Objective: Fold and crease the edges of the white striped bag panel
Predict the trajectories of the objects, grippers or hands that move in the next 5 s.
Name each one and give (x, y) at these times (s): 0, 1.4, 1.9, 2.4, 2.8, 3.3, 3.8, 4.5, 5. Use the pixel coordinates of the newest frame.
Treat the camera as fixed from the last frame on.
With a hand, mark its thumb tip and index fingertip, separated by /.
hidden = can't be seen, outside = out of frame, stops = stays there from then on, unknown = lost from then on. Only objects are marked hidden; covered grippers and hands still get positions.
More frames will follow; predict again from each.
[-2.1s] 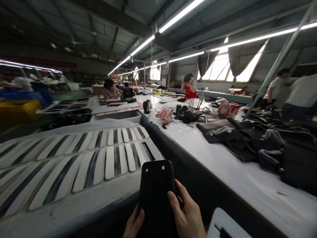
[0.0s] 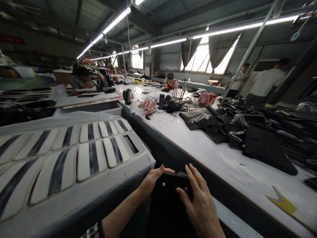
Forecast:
black leather bag with metal feet: (168, 206) (170, 226) (168, 216) (170, 208) (169, 206) (173, 205) (174, 210) (173, 208) (171, 206)
left hand: (163, 165)/(175, 174) (177, 184)/(183, 178) (154, 167)/(168, 172) unknown

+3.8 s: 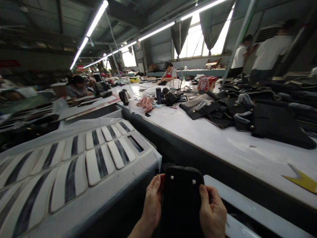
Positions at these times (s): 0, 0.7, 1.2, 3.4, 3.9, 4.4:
black leather bag with metal feet: (182, 202) (181, 200) (178, 199) (159, 209) (167, 205) (155, 207)
left hand: (159, 176)/(165, 175) (168, 181)/(166, 183) (164, 180)/(161, 179) unknown
right hand: (202, 186)/(200, 192) (195, 182)/(200, 185) (197, 184)/(197, 195) (179, 192)/(179, 186) (189, 188)/(187, 178) (173, 191)/(173, 178)

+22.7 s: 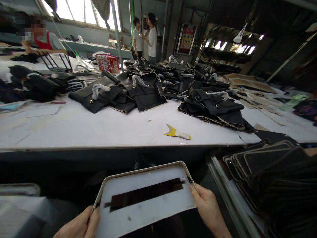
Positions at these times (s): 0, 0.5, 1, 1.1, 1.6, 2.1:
right hand: (190, 185)/(184, 186) (185, 193)/(185, 180) (191, 194)/(185, 189) (192, 196)/(185, 191) (187, 191)/(185, 185) (177, 159)/(182, 169)

